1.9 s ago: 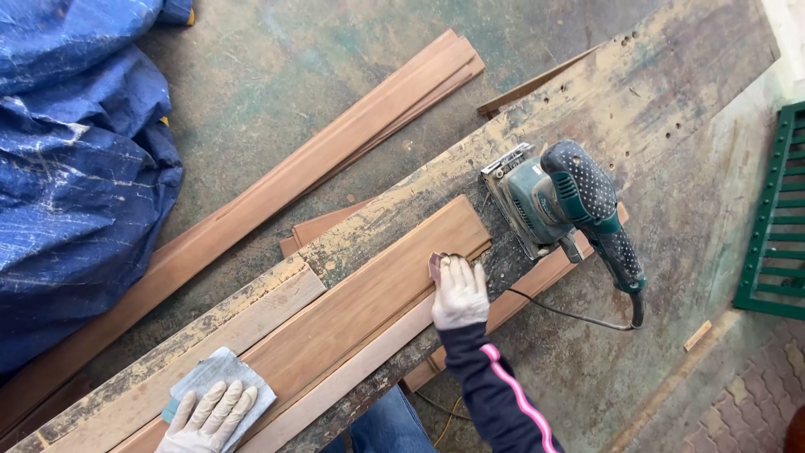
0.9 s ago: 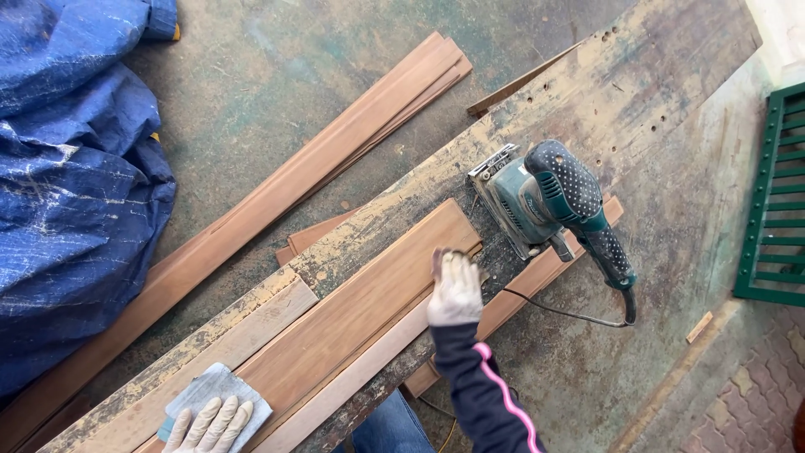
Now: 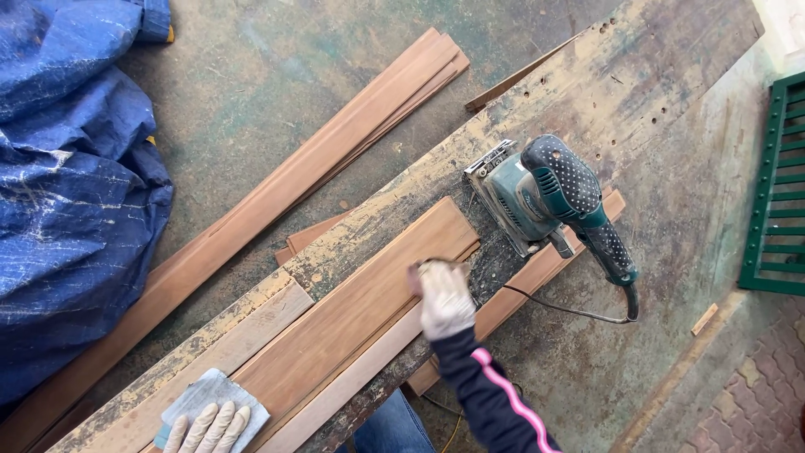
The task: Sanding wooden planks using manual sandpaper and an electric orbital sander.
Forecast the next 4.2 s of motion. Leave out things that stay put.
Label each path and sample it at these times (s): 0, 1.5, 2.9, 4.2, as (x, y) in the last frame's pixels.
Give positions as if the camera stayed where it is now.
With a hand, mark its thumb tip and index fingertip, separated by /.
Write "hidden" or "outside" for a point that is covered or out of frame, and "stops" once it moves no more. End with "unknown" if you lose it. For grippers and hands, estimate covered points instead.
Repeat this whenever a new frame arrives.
folded brown sandpaper: (431, 274) (436, 244) (425, 264) outside
light blue sanding sheets: (215, 410) (222, 403) (235, 408) outside
left hand: (240, 433)/(246, 402) (244, 436)/(248, 403) (243, 450)/(263, 404) outside
right hand: (432, 280)/(428, 266) (428, 256)/(433, 235) (414, 272)/(413, 249) outside

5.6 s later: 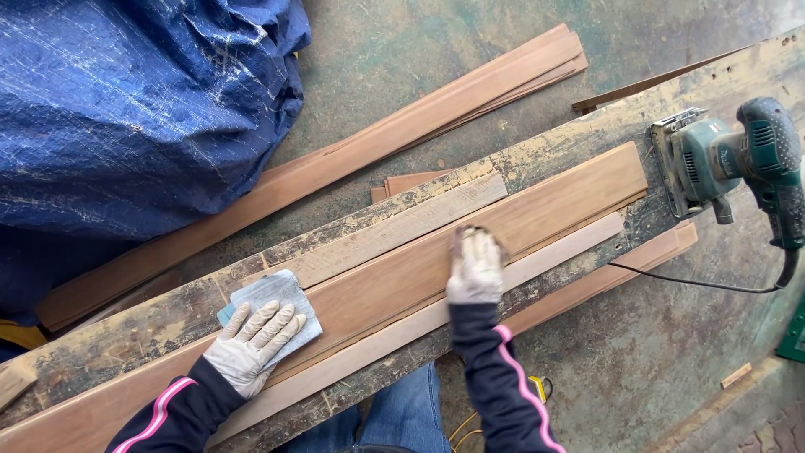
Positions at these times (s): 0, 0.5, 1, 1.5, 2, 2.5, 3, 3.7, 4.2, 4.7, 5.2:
folded brown sandpaper: (475, 244) (456, 251) (436, 263) (525, 212) (496, 224) (494, 224) (540, 223) (406, 315) (440, 294) (410, 263) (595, 172)
light blue sanding sheets: (272, 313) (271, 314) (275, 312) (269, 313) (269, 316) (268, 315) (341, 301) (285, 335) (288, 328) (292, 324) (447, 247)
left hand: (273, 358)/(298, 320) (268, 361)/(301, 317) (265, 356)/(300, 314) (264, 361)/(298, 320) (261, 364)/(297, 323) (259, 365)/(297, 321) (344, 340)/(368, 304) (274, 382)/(316, 343) (280, 372)/(318, 336) (283, 370)/(319, 333) (445, 281)/(476, 247)
right hand: (458, 252)/(469, 232) (441, 265)/(449, 242) (423, 283)/(427, 255) (505, 216)/(518, 202) (473, 235)/(487, 212) (472, 235)/(475, 211) (524, 230)/(531, 214) (407, 325)/(407, 296) (434, 312)/(435, 283) (398, 282)/(399, 253) (579, 176)/(589, 163)

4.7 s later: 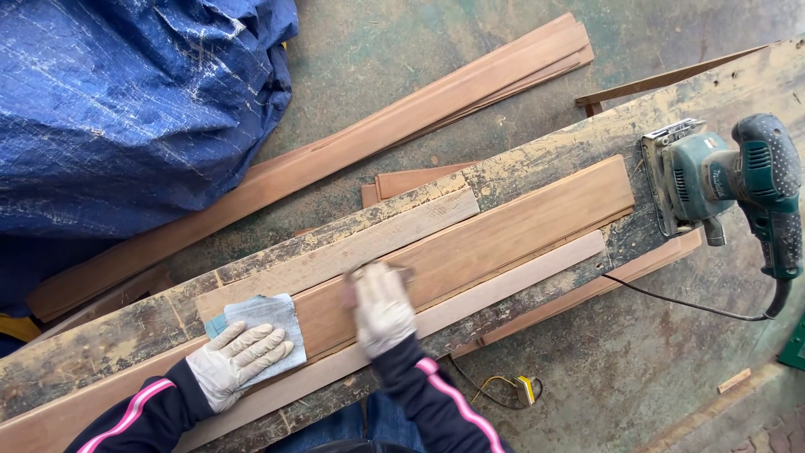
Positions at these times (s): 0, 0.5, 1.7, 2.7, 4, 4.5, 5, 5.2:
folded brown sandpaper: (375, 283) (581, 193) (413, 267) (357, 336) (292, 377) (260, 374) (267, 379) (310, 358)
light blue sanding sheets: (259, 333) (420, 264) (284, 339) (159, 392) (180, 362) stops
left hand: (248, 379)/(285, 345) (415, 298)/(448, 266) (281, 380)/(312, 344) (164, 435)/(188, 400) (184, 407)/(201, 372) (181, 407)/(211, 362) (189, 404)/(208, 369) (187, 404)/(206, 370)
right hand: (362, 301)/(364, 273) (563, 196)/(575, 182) (398, 282)/(402, 258) (346, 345)/(347, 326) (276, 380)/(277, 351) (252, 380)/(256, 365) (253, 387)/(260, 365) (306, 360)/(305, 348)

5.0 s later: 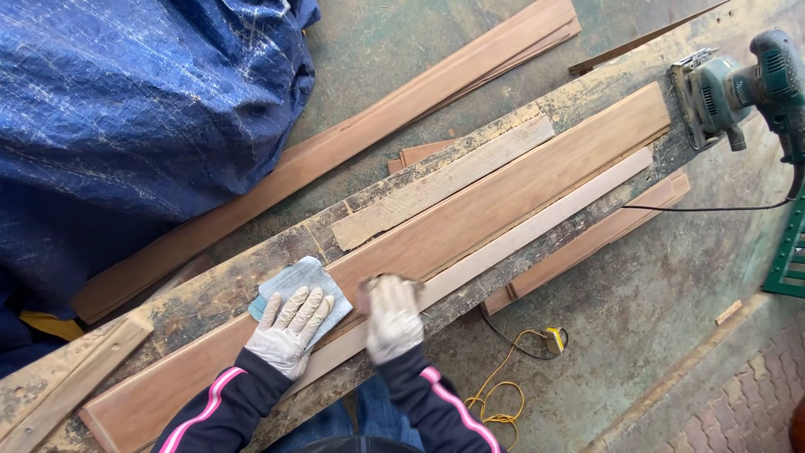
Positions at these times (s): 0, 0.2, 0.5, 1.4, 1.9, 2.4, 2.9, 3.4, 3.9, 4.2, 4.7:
folded brown sandpaper: (389, 294) (425, 269) (393, 292) (450, 219) (497, 201) (495, 197) (481, 221) (511, 221) (412, 274) (501, 227) (463, 236)
light blue sanding sheets: (302, 298) (300, 299) (301, 301) (299, 304) (298, 304) (297, 307) (297, 310) (356, 278) (311, 293) (298, 302) (301, 308)
left hand: (309, 340)/(327, 300) (306, 341)/(324, 302) (309, 343)/(327, 302) (301, 346)/(322, 306) (295, 347)/(320, 307) (295, 351)/(319, 309) (301, 349)/(321, 310) (361, 312)/(383, 277) (301, 336)/(336, 300) (287, 344)/(325, 308) (297, 350)/(327, 312)
right hand: (376, 305)/(382, 282) (421, 272)/(420, 260) (385, 306)/(387, 280) (439, 231)/(445, 209) (479, 203)/(489, 188) (474, 203)/(487, 185) (461, 237)/(464, 217) (491, 228)/(500, 210) (404, 286)/(402, 265) (487, 240)/(489, 217) (459, 253)/(450, 232)

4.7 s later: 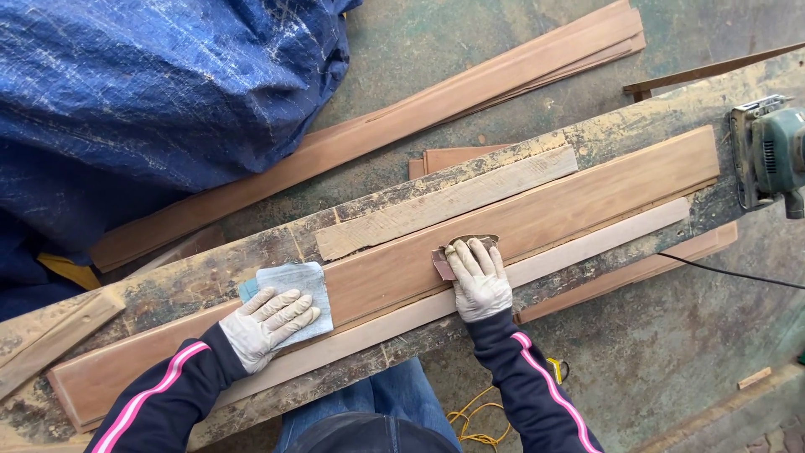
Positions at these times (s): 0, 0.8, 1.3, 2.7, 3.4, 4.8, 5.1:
folded brown sandpaper: (464, 257) (373, 294) (358, 290) (517, 242) (659, 158) (397, 304) (421, 299)
light blue sanding sheets: (289, 301) (290, 301) (278, 302) (290, 276) (570, 176) (255, 341) (244, 356)
left hand: (279, 341)/(314, 310) (272, 339)/(311, 309) (263, 341)/(299, 310) (291, 324)/(309, 280) (575, 210)/(592, 178) (297, 334)/(260, 323) (290, 342)/(247, 339)
right hand: (457, 273)/(452, 250) (375, 308)/(360, 291) (350, 313)/(342, 287) (497, 246)/(509, 230) (640, 163)/(654, 149) (414, 322)/(374, 318) (438, 314)/(402, 315)

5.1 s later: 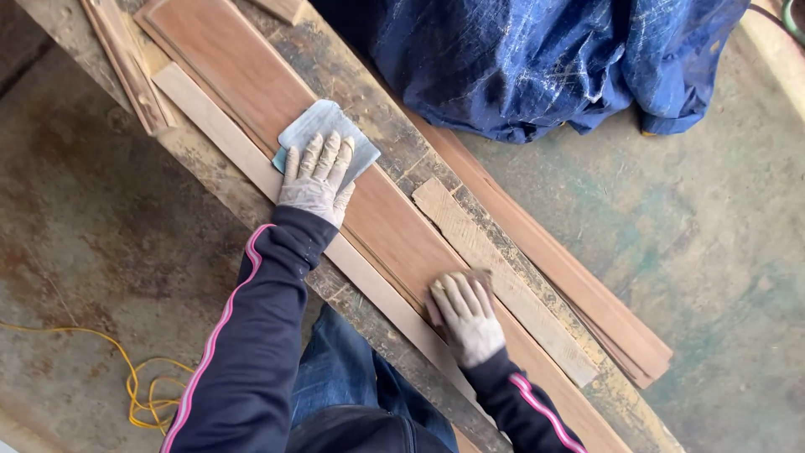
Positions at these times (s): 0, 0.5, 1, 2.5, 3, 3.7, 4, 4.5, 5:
folded brown sandpaper: (459, 296) (396, 227) (390, 224) (476, 307) (518, 286) (515, 365) (516, 355) (523, 357) (527, 359)
light blue sanding sheets: (326, 143) (325, 144) (325, 141) (324, 137) (422, 251) (430, 247) (367, 171) (418, 227) (395, 202)
left hand: (351, 184)/(345, 140) (350, 185)/(344, 142) (352, 183)/(345, 141) (352, 179)/(345, 135) (444, 289)/(438, 246) (427, 269)/(435, 230) (382, 213)/(377, 169) (400, 239)/(410, 213) (392, 215)/(399, 204)
right hand: (447, 319)/(437, 285) (382, 257)/(372, 224) (367, 244)/(361, 215) (453, 322)/(453, 299) (495, 290)/(495, 268) (499, 372)/(496, 348) (497, 363)/(499, 343) (500, 360)/(505, 340) (504, 364)/(509, 343)

